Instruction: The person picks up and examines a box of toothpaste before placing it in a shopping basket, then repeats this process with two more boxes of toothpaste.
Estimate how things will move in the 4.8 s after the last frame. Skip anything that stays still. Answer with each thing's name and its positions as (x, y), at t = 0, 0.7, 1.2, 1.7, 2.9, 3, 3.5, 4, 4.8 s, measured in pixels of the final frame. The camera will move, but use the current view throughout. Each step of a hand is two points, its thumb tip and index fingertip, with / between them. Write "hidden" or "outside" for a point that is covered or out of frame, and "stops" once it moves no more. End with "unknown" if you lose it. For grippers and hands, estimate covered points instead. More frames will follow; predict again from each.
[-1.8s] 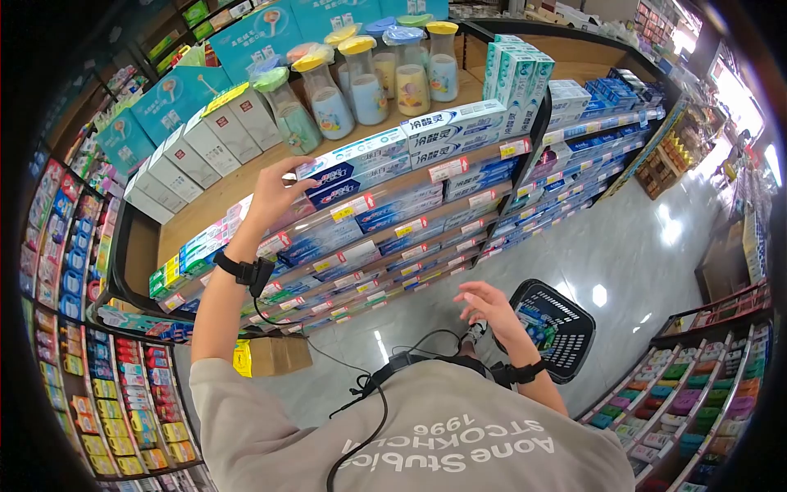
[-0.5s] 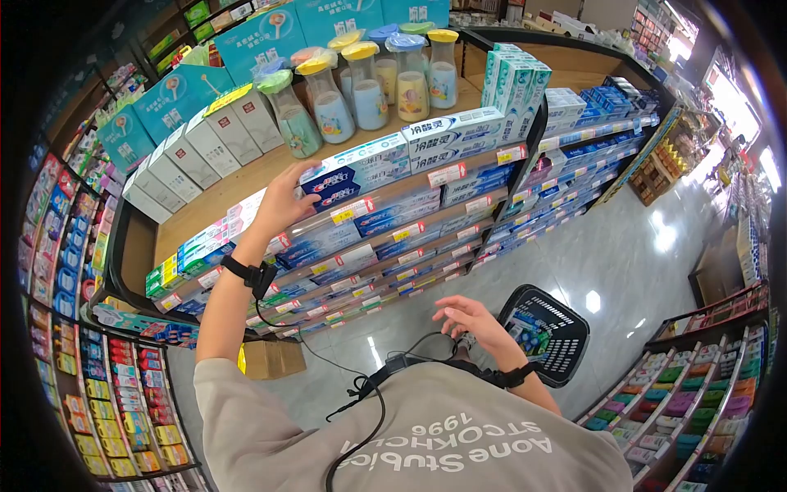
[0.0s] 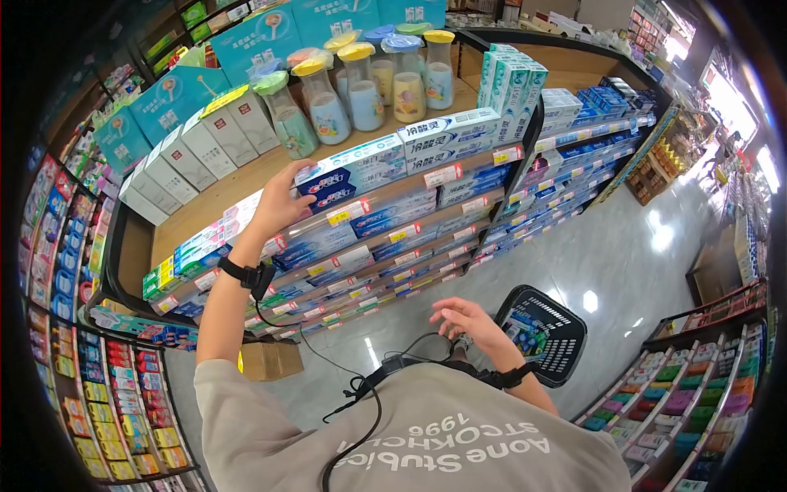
left hand: (312, 200)/(313, 165) (522, 385)/(536, 376) (562, 459)/(562, 441) (528, 485)/(527, 478) outside outside (314, 293)/(315, 284) (324, 352)/(326, 322) (289, 306)/(300, 266)
right hand: (446, 312)/(435, 308) (347, 316)/(343, 302) (346, 343)/(339, 329) (409, 354)/(398, 336) (322, 279)/(327, 272) (294, 274)/(297, 265) (237, 488)/(221, 459) (241, 483)/(241, 482) unknown

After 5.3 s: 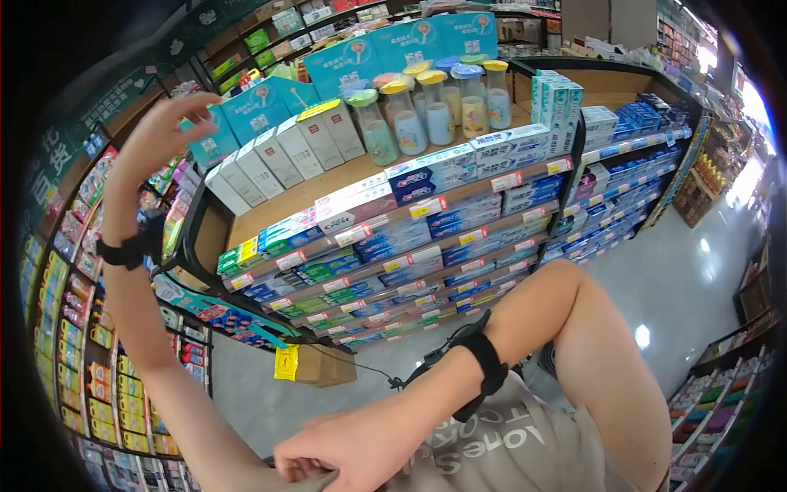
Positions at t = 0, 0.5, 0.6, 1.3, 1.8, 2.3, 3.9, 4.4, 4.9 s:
pink and white Crest toothpaste box: hidden hidden hidden hidden (561, 359) (561, 359) (579, 351) (458, 362) (427, 344)
left hand: (210, 130)/(219, 105) (333, 237)/(341, 209) (351, 232)/(360, 202) (370, 254)/(382, 219) (417, 334)/(422, 321) (428, 400)/(425, 401) (444, 388)/(443, 387) (396, 420)/(393, 405) (430, 394)/(428, 375)
right hand: outside/(300, 486) outside outside (429, 402)/(401, 392) (570, 366)/(567, 368) (589, 364)/(586, 368) (577, 360)/(573, 361) (460, 374)/(458, 375) (431, 378)/(422, 352)

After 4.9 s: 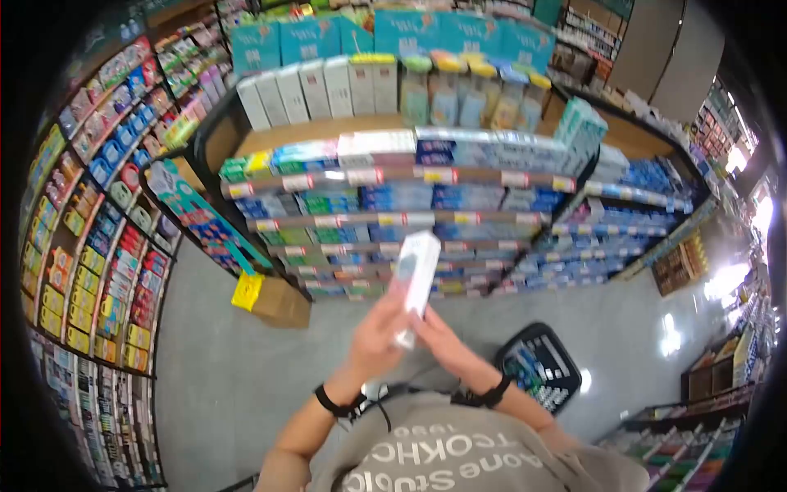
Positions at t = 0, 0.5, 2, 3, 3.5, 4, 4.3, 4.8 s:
pink and white Crest toothpaste box: (414, 285) (424, 319) (489, 349) (392, 383) (295, 377) (269, 365) (285, 367) (349, 377)
left hand: (405, 332)/(413, 308) (386, 328)/(384, 300) (455, 387)/(440, 347) (377, 425)/(310, 344) (285, 404)/(252, 362) (256, 385)/(229, 356) (269, 385)/(244, 354) (328, 394)/(301, 359)
right hand: (410, 317)/(405, 293) (476, 323)/(476, 291) (524, 347)/(525, 318) (421, 402)/(427, 332) (317, 402)/(318, 334) (286, 380)/(297, 350) (301, 385)/(316, 354) (367, 398)/(391, 366)

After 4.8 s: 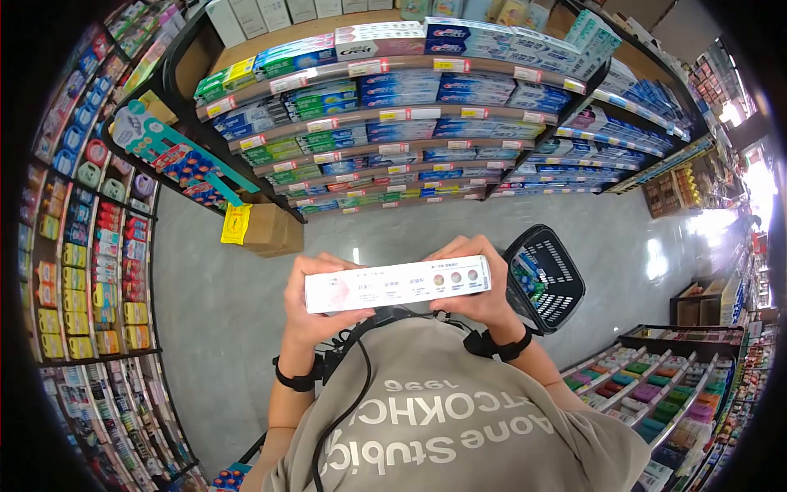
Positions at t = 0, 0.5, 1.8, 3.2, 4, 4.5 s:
pink and white Crest toothpaste box: (397, 284) (476, 283) (444, 284) (389, 312) (368, 331) (374, 300)
left hand: (373, 312)/(336, 272) (448, 308)/(419, 270) (420, 329)/(375, 280) (322, 322)/(326, 309) (295, 340)/(303, 321) (312, 312)/(319, 302)
right hand: (424, 307)/(450, 262) (497, 304)/(520, 263) (524, 260)/(487, 247) (454, 283)/(440, 272) (439, 303)/(419, 283) (427, 264)/(416, 260)

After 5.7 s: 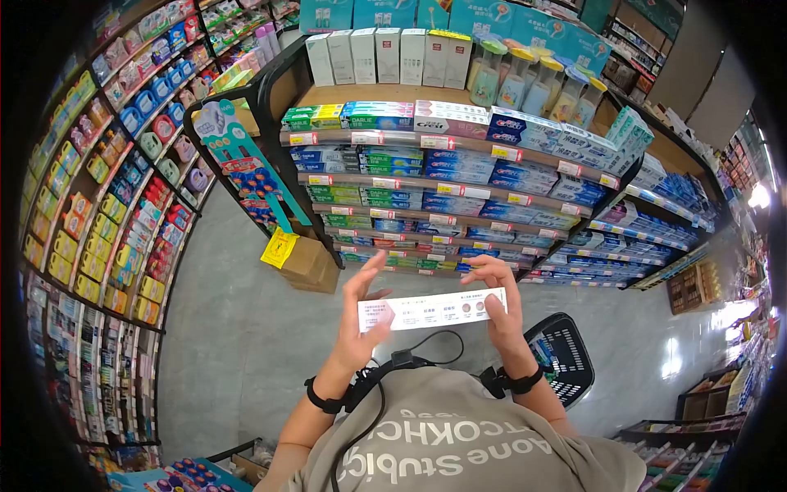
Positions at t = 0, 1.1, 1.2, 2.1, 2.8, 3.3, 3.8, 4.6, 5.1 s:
pink and white Crest toothpaste box: (432, 310) (462, 322) (472, 321) (483, 315) (474, 323) (466, 329) (442, 333) (460, 339) (450, 341)
left hand: (388, 321)/(378, 269) (433, 346)/(407, 257) (443, 342)/(424, 256) (448, 324)/(452, 265) (436, 352)/(435, 296) (433, 354)/(422, 314) (411, 360)/(395, 318) (429, 369)/(412, 324) (420, 370)/(400, 326)
right hand: (485, 299)/(477, 267) (479, 346)/(499, 312) (488, 344)/(511, 311) (514, 343)/(527, 297) (509, 352)/(519, 310) (503, 353)/(507, 316) (477, 367)/(478, 316) (491, 362)/(501, 325) (482, 360)/(489, 325)

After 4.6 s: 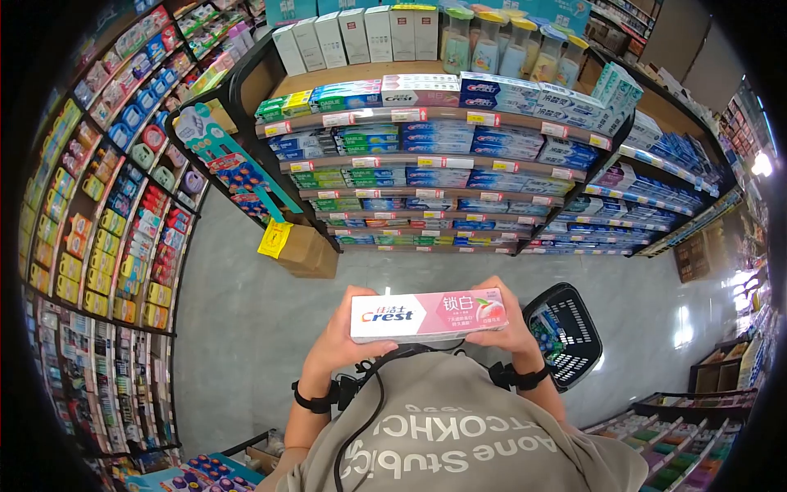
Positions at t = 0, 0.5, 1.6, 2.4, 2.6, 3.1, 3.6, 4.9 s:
pink and white Crest toothpaste box: (428, 315) (417, 317) (407, 313) (341, 335) (356, 317) (403, 298) (401, 299) (393, 296)
left hand: (396, 348)/(376, 300) (387, 348)/(363, 303) (376, 343)/(352, 299) (328, 367)/(291, 338) (336, 352)/(304, 316) (371, 326)/(348, 281) (365, 319)/(353, 271) (365, 316)/(347, 262)
right hand: (464, 339)/(473, 298) (453, 336)/(460, 298) (443, 335)/(453, 292) (380, 344)/(375, 300) (396, 334)/(398, 289) (436, 326)/(451, 285) (440, 326)/(452, 278) (437, 312)/(445, 276)

